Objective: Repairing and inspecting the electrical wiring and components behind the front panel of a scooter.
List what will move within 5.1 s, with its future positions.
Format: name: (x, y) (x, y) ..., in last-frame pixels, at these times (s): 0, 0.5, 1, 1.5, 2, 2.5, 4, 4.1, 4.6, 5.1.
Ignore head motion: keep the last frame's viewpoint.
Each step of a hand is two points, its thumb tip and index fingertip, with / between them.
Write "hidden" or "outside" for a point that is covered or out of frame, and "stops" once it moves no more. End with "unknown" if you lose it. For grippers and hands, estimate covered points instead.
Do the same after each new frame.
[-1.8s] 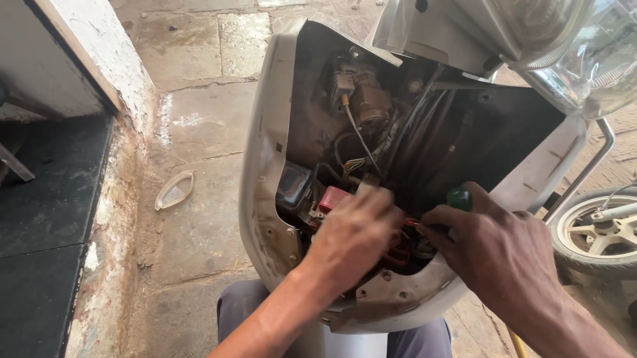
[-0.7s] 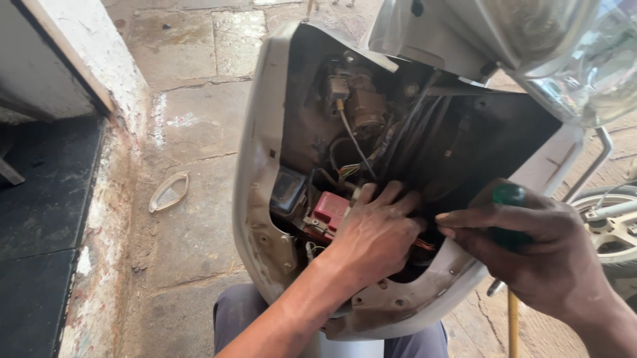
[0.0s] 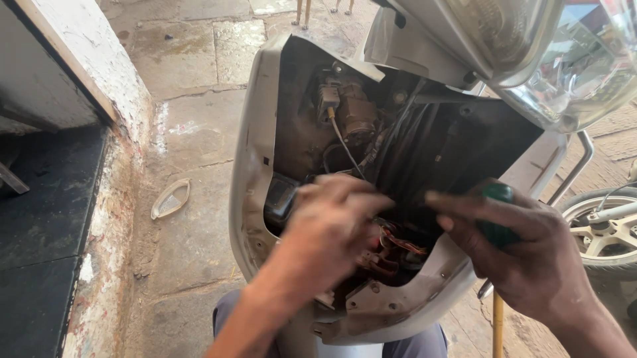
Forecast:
screwdriver with green handle and yellow shaft: (498, 221) (452, 206) (456, 216) (449, 215) (449, 212) (453, 211) (420, 215) (419, 210) (402, 194) (409, 194)
left hand: (375, 241)/(385, 210) (304, 168)/(315, 156) (345, 187)/(341, 179) (333, 171)/(345, 157) (346, 175)/(345, 171) (412, 107)/(402, 94) (312, 285)/(317, 272) (245, 301)/(253, 272) (380, 134)/(388, 116) (411, 123)/(409, 101)
right hand: (448, 230)/(441, 197) (421, 207)/(431, 186) (422, 218)/(432, 195) (420, 217)/(431, 195) (420, 214)/(431, 192) (420, 208)/(436, 187) (406, 133)/(406, 136) (414, 121)/(413, 129) (418, 109)/(417, 114) (422, 120)/(417, 114)

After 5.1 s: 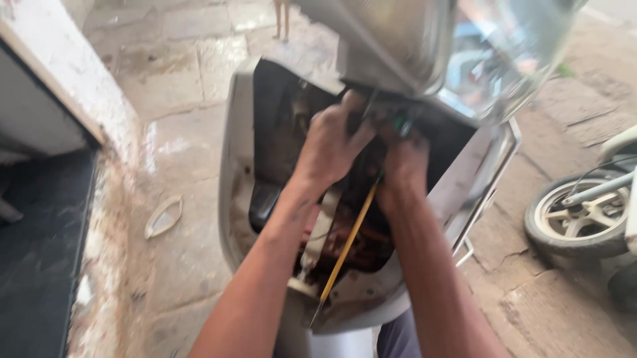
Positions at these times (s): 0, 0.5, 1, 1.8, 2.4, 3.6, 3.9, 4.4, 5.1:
screwdriver with green handle and yellow shaft: (375, 187) (378, 181) (380, 188) (379, 188) (378, 190) (439, 191) (437, 193) (436, 194) (429, 197)
left hand: (371, 122)/(369, 103) (360, 119)/(362, 98) (353, 103)/(356, 85) (369, 111)/(370, 105) (360, 106)/(366, 105) (278, 185)/(285, 176) (301, 180)/(285, 168) (299, 177)/(295, 171) (290, 168)/(289, 156)
right hand: (381, 119)/(377, 114) (372, 112)/(372, 114) (381, 117)/(376, 113) (380, 122)/(376, 117) (381, 120)/(376, 117) (394, 183)/(401, 180) (392, 185)/(401, 183) (392, 188)/(399, 183) (385, 189)/(396, 185)

